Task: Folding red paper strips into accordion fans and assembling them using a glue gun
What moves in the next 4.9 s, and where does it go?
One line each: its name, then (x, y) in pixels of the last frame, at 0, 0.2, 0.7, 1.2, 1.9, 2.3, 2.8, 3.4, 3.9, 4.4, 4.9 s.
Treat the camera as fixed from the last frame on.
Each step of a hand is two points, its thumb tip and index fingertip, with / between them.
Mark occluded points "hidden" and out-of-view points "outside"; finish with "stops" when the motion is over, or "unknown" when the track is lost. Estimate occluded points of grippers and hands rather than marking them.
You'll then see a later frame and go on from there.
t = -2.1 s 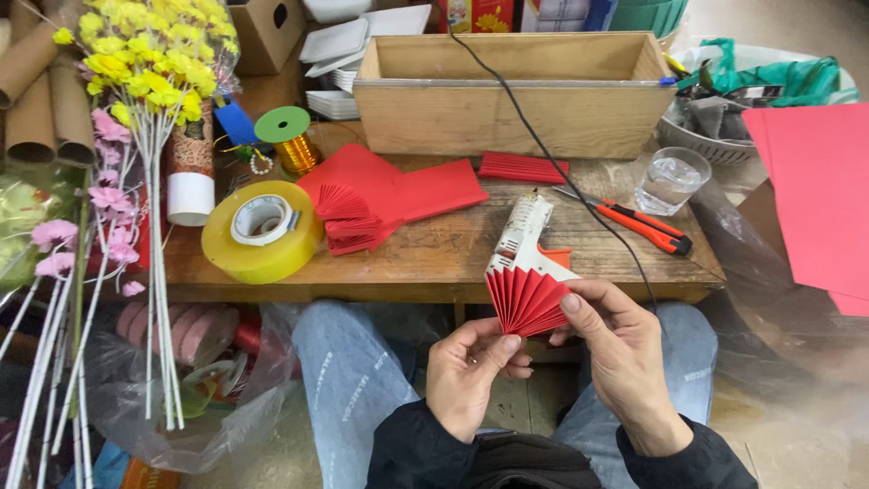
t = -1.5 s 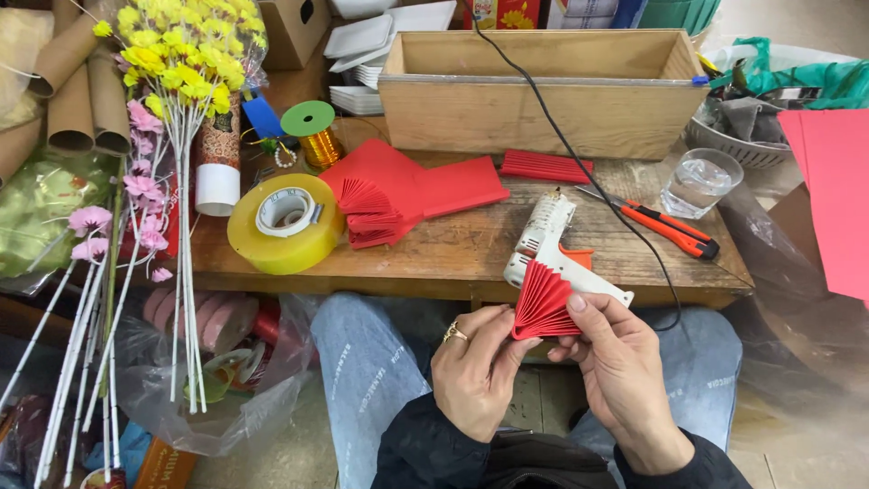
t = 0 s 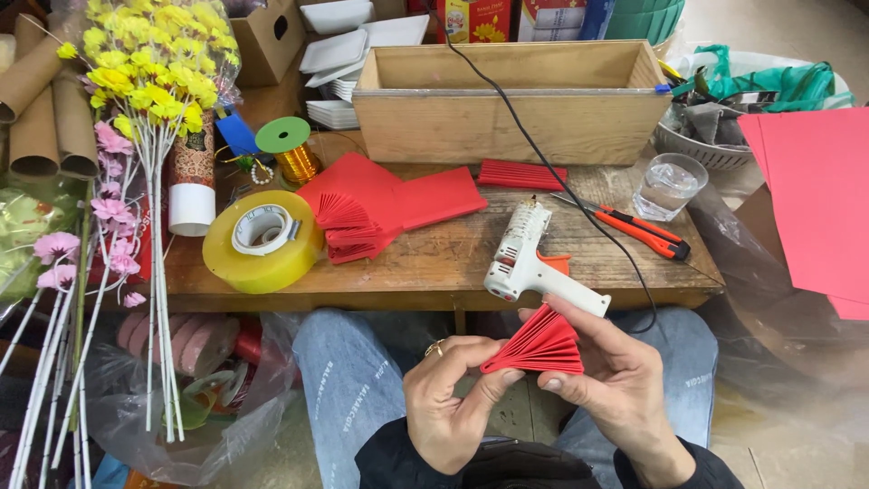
red pleated paper fan: (540, 345) (541, 348) (540, 356) (535, 360) (519, 340) (502, 336) (511, 343) (532, 341) (549, 330) (563, 339) (560, 330)
left hand: (514, 368)/(505, 352) (516, 373)/(507, 362) (530, 376)/(523, 347) (529, 373)/(526, 364) (513, 359)/(511, 345) (492, 342)/(496, 328) (516, 365)/(507, 358) (522, 381)/(526, 371) (549, 387)/(540, 361) (527, 378)/(526, 359) (533, 375)/(541, 365)
right hand: (544, 387)/(553, 300) (542, 387)/(548, 305) (547, 382)/(561, 331) (541, 379)/(562, 349) (541, 339)/(538, 321) (553, 336)/(552, 316) (546, 340)/(541, 320) (544, 367)/(492, 324) (548, 360)/(512, 338) (548, 373)/(531, 345) (552, 363)/(527, 329)

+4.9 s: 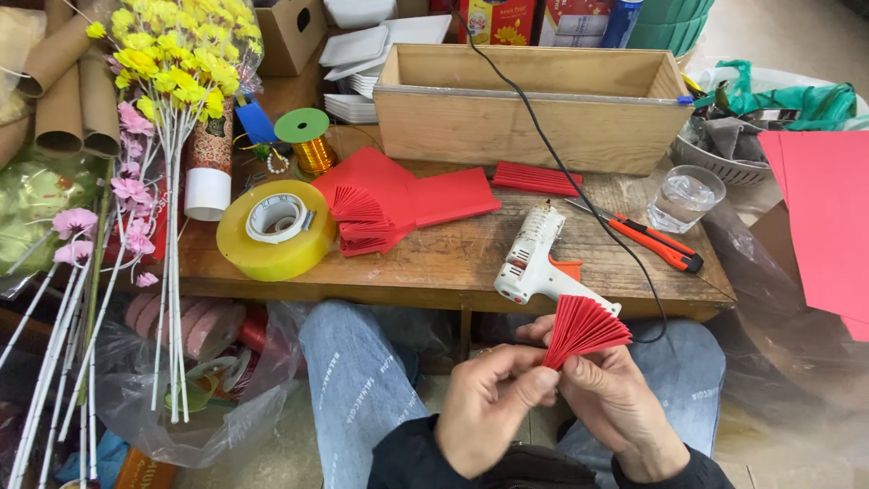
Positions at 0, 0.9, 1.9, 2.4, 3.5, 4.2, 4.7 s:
red pleated paper fan: (580, 331) (431, 285) (444, 272) (444, 276) (444, 280) stops
white hot glue gun: (536, 262) (538, 258) (578, 343) (579, 345) (592, 334) (598, 324) (595, 321)
left hand: (551, 374)/(559, 365) (422, 315)/(412, 305) (436, 310)/(425, 300) stops
right hand: (571, 363)/(545, 328) (570, 307)/(563, 253) (571, 400)/(546, 362) (571, 403)/(548, 365) (582, 391)/(566, 363) (592, 377)/(575, 349) (592, 375)/(575, 346)

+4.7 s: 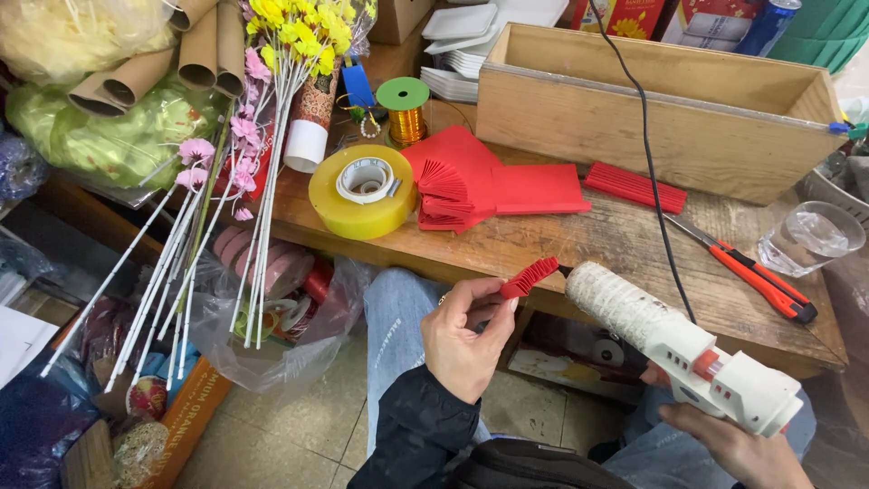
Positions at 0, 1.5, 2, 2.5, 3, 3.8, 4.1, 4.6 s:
red pleated paper fan: (530, 277) (581, 311) (600, 317) (600, 316) (603, 319) (609, 329) (610, 336) (598, 356)
white hot glue gun: (682, 352) (621, 266) stops
left hand: (512, 304)/(502, 289) (560, 334)/(561, 303) (574, 349)/(578, 309) (599, 371)/(584, 306) (579, 350)/(577, 318) (578, 352)/(585, 316) (586, 355)/(594, 331) (608, 372)/(600, 366)
right hand: (663, 407)/(648, 373) (649, 345)/(654, 313) (651, 339)/(651, 308) (648, 336)/(656, 305) (643, 341)/(651, 299) (640, 358)/(628, 284) (636, 380)/(635, 286) (629, 368)/(644, 301)

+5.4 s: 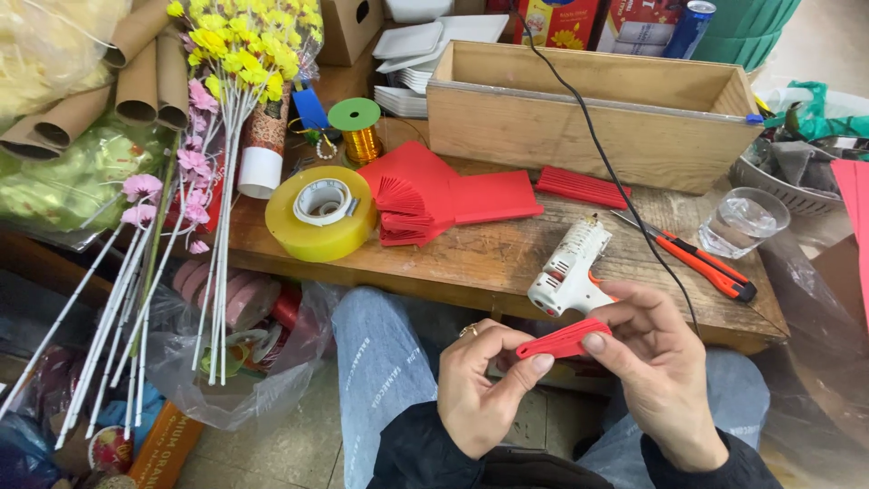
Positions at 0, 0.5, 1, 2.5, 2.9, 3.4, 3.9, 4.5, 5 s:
red pleated paper fan: (562, 340) (435, 234) (379, 194) stops
red pleated paper strip: (582, 187) (582, 187) (582, 187) (557, 179) (507, 186) (544, 336) (557, 375) stops
left hand: (547, 357)/(539, 354) (418, 252)/(411, 248) (382, 275)/(366, 267) (392, 310)/(391, 302) (446, 295)/(432, 272) (539, 349)/(542, 340) (545, 357)/(556, 357) (549, 363)/(550, 353) (551, 371)/(546, 359)
right hand: (590, 340)/(608, 290) (575, 331)/(575, 293) (601, 303)/(596, 282) (564, 177)/(566, 172) (524, 196)/(535, 193) (537, 355)/(536, 300) (573, 388)/(553, 383) (553, 373)/(547, 345) (554, 373)/(551, 356)

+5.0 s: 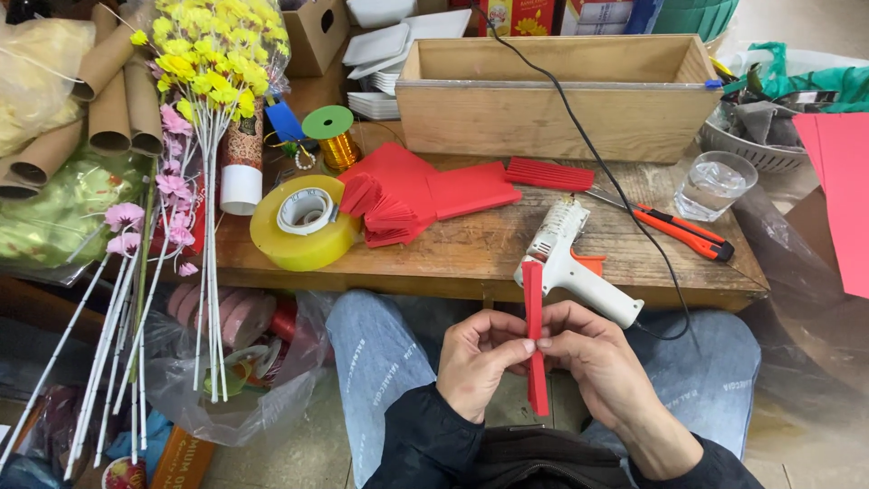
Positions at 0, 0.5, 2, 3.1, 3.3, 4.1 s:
red pleated paper strip: (535, 338) (524, 344) (543, 337) (560, 325) (559, 326) (564, 333)
left hand: (536, 344)/(531, 333) (518, 345)/(514, 337) (551, 371)/(547, 354) (575, 367)/(565, 344) (569, 366)/(563, 351) (567, 371)/(557, 376)
right hand: (540, 345)/(535, 329) (532, 345)/(520, 320) (595, 335)/(582, 312) (592, 346)/(580, 295) (589, 344)/(581, 298) (599, 344)/(565, 292)

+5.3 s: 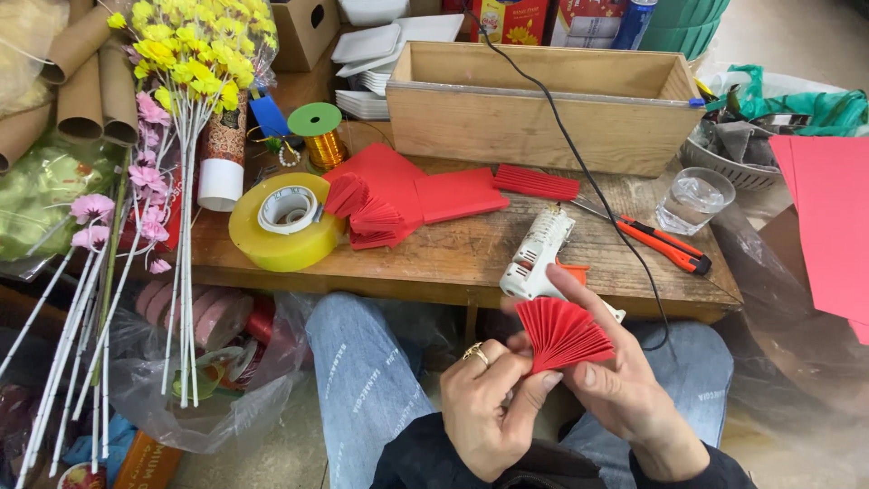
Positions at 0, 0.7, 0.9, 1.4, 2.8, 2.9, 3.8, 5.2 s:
white hot glue gun: (540, 257) (540, 257) (540, 257) (540, 257) (540, 257) (540, 257) (545, 257) (583, 349)
red pleated paper strip: (561, 336) (549, 340) (554, 344) (537, 337) (541, 375) (540, 376) (443, 293) (444, 287)
left hand: (553, 372)/(536, 376) (530, 362)/(530, 363) (537, 372)/(551, 383) (551, 367)/(543, 366) (553, 406)/(566, 403) (552, 408)/(566, 405) (447, 314)/(436, 309) (440, 309)/(428, 300)
right hand: (581, 377)/(551, 271) (541, 373)/(557, 292) (554, 365)/(553, 309) (542, 340)/(548, 326) (560, 373)/(532, 338) (557, 371)/(533, 344) (578, 310)/(569, 260) (581, 403)/(583, 356)

